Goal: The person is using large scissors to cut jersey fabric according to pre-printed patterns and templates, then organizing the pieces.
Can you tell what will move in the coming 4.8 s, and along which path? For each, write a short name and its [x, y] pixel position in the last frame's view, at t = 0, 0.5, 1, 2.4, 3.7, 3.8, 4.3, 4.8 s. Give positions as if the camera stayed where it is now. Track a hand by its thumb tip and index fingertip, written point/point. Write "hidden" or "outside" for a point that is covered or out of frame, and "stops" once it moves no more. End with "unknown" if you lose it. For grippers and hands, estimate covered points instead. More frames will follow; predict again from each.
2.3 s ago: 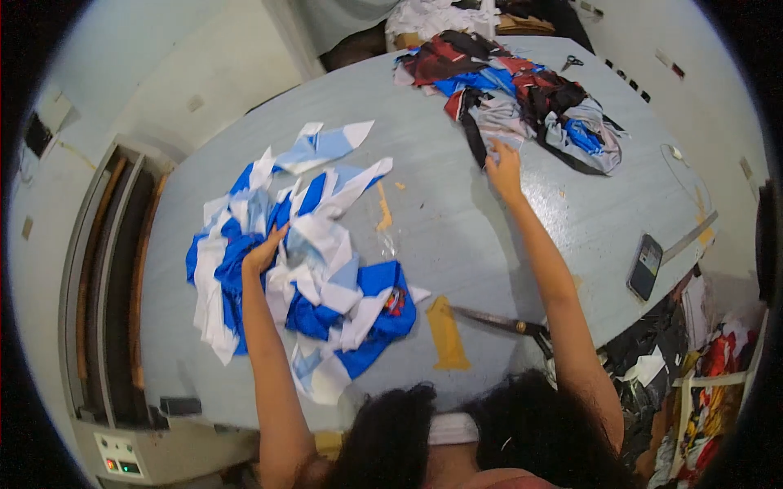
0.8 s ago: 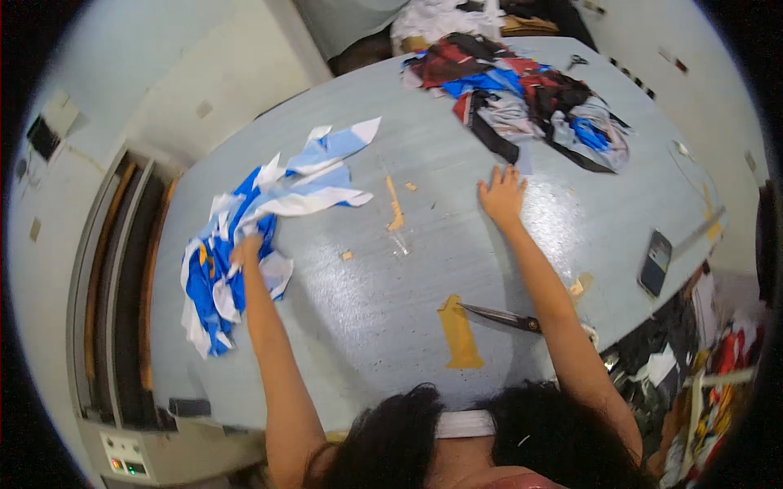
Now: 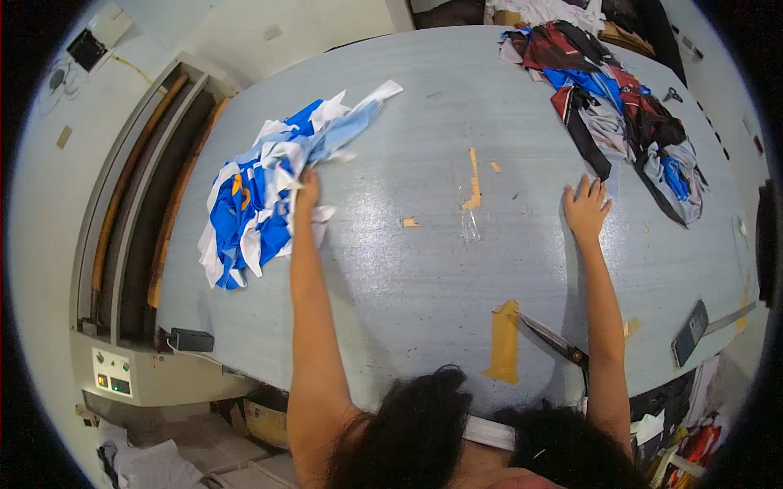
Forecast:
blue sleeve panel with white border: [345, 127] [322, 178] stops
pile of blue and white fabric: [263, 189] [262, 213] [252, 219] stops
left hand: [336, 158]/[329, 154] [290, 213]/[283, 204] [295, 226]/[291, 225] [351, 233]/[341, 219] [341, 242]/[333, 227] [331, 244]/[323, 229] [342, 239]/[334, 224] [340, 239]/[333, 223]
right hand: [570, 190]/[589, 177] [568, 192]/[588, 180] [594, 117]/[600, 91] [696, 216]/[693, 221] [597, 105]/[601, 74] [585, 109]/[589, 78] [571, 199]/[591, 188] [573, 199]/[590, 188]

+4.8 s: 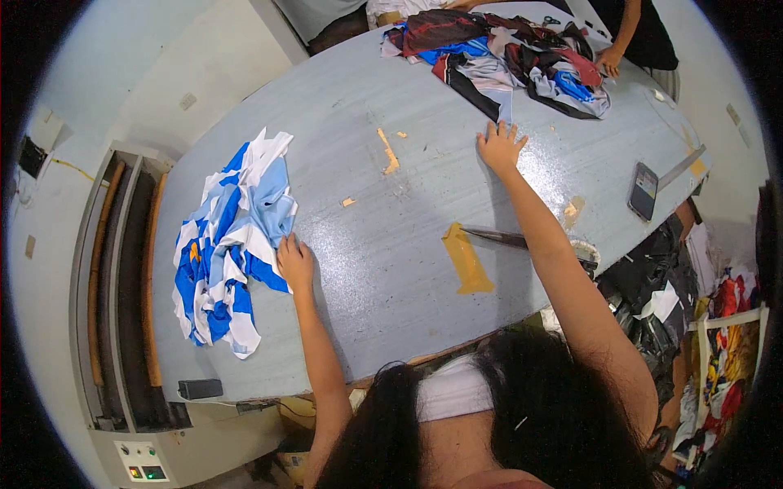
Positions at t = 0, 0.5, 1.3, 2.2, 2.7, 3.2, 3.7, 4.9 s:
blue sleeve panel with white border: [274, 193] [274, 193] [274, 193] [274, 193] [274, 193] [315, 192] [428, 236] [409, 186]
left hand: [301, 244]/[291, 234] [301, 245]/[291, 235] [302, 244]/[291, 234] [302, 244]/[291, 234] [305, 243]/[294, 232] [361, 227]/[363, 218] [380, 245]/[381, 230] [394, 179]/[370, 172]

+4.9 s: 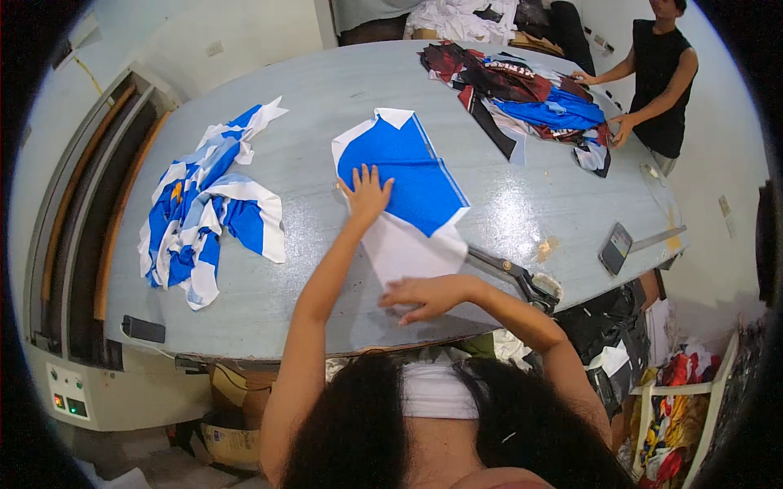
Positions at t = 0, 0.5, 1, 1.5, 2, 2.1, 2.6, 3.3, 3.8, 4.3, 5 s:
large black scissors: [514, 271] [514, 271] [514, 271] [514, 271] [514, 271] [514, 271] [514, 271] [511, 270] [482, 296] [479, 336] [462, 327]
blue sleeve panel with white border: [401, 189] [358, 200] [356, 214] [359, 210] [361, 204] [356, 202] [369, 189] [360, 225] stops
left hand: [389, 179]/[368, 166] [377, 171]/[375, 163] [419, 157]/[418, 149] [430, 144]/[424, 130] [401, 115]/[388, 102] [384, 129]/[378, 113] [366, 257]/[370, 226] [408, 250]/[404, 228] [429, 264]/[426, 232] [428, 269]/[425, 230] [431, 273]/[423, 227]
right hand: [404, 324]/[384, 309] [378, 298]/[365, 270] [407, 316]/[399, 298] [412, 300]/[404, 282] [406, 307]/[393, 283] [403, 311]/[388, 288] [452, 279]/[449, 259] [530, 317]/[535, 294] [507, 329]/[491, 337] [491, 386]/[495, 381] [462, 369]/[477, 372]

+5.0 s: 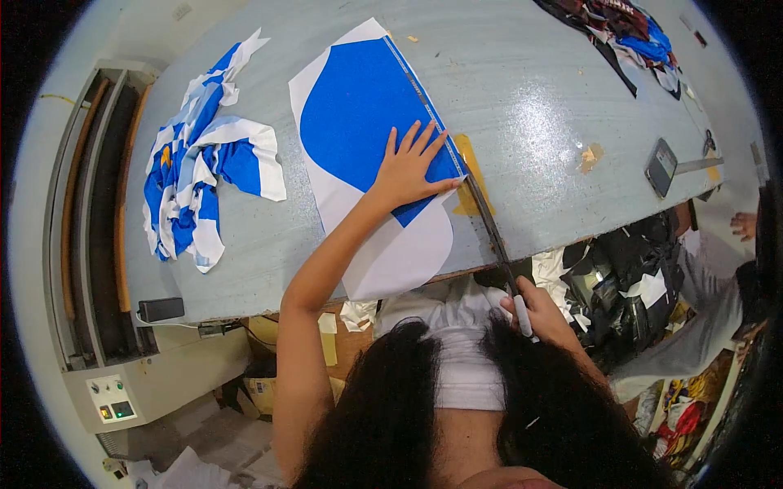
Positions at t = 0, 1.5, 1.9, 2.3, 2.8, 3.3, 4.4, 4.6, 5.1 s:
large black scissors: [499, 251] [495, 229] [494, 223] [488, 216] [485, 210] [483, 209] [482, 199] [482, 198] [479, 191]
right hand: [500, 300]/[516, 303] [496, 284]/[515, 288] [498, 274]/[516, 281] [493, 266]/[511, 274] [490, 254]/[509, 267] [485, 259]/[502, 273] [478, 239]/[507, 261] [477, 240]/[505, 248] [473, 231]/[507, 236]

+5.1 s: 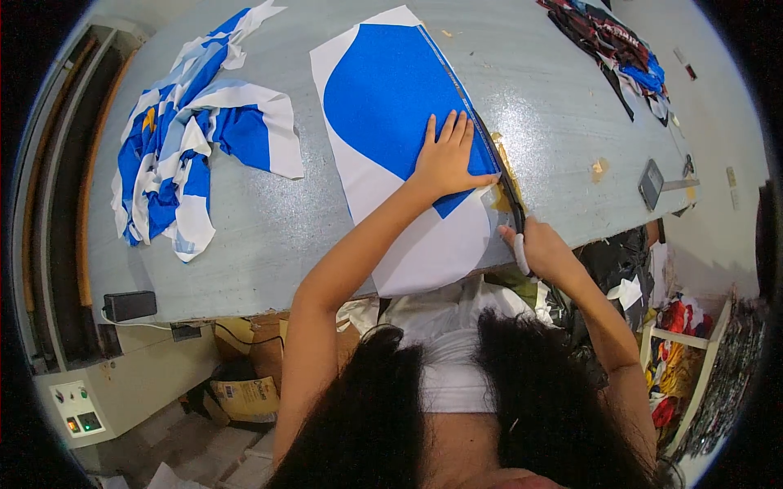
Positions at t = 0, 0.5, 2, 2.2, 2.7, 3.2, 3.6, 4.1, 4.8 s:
large black scissors: [508, 191] [518, 194] [602, 166] [601, 176] stops
blue sleeve panel with white border: [400, 128] [402, 128] [405, 115] [408, 113] [405, 140] [388, 159] [438, 135] [403, 148] [421, 148]
left hand: [495, 180]/[467, 121] [493, 161]/[468, 119] [487, 178]/[476, 148] [484, 210]/[482, 170] [383, 129]/[340, 104] [428, 102]/[392, 82] [472, 98]/[459, 70] [303, 168]/[291, 141] [543, 259]/[548, 219]
right hand: [503, 229]/[529, 236] [524, 225]/[532, 245] [588, 196]/[602, 188] [541, 204]/[550, 186] [451, 274]/[444, 244] [547, 213]/[531, 219] [611, 215]/[600, 214] [595, 207]/[597, 207] [590, 213]/[599, 209]

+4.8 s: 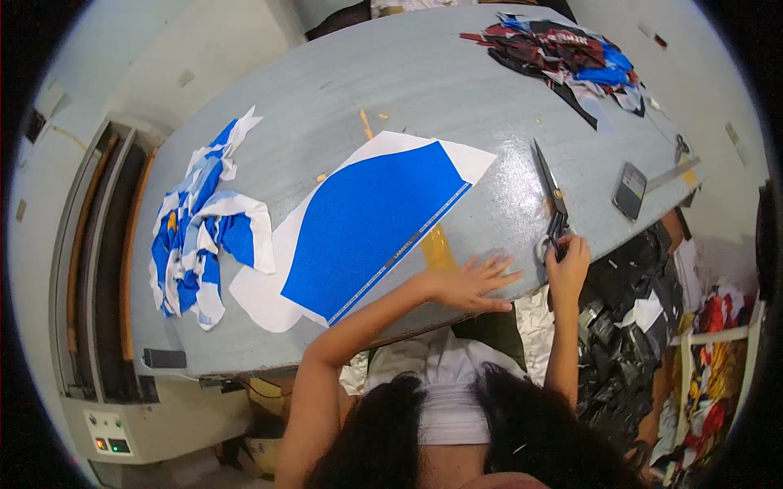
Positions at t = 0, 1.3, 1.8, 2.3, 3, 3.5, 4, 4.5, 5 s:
large black scissors: [555, 203] [547, 273] [498, 308] [498, 304] [491, 288] [496, 285] [496, 285] [487, 284] [469, 275]
blue sleeve panel with white border: [367, 230] [364, 230] [343, 239] [344, 242] [342, 244] stops
left hand: [499, 309]/[508, 267] [300, 256]/[281, 238] [405, 248]/[400, 218] [422, 250]/[421, 226] [423, 250]/[422, 225] [424, 252]/[421, 225] [424, 253]/[422, 226] [427, 247]/[423, 208] [428, 253]/[419, 198]
right hand: [557, 248]/[565, 241] [559, 318]/[561, 307] [521, 348]/[524, 349] [532, 352]/[532, 365] [501, 336]/[520, 329] [508, 331]/[533, 327] [511, 328]/[531, 326] [496, 323]/[517, 330] [472, 316]/[503, 322]

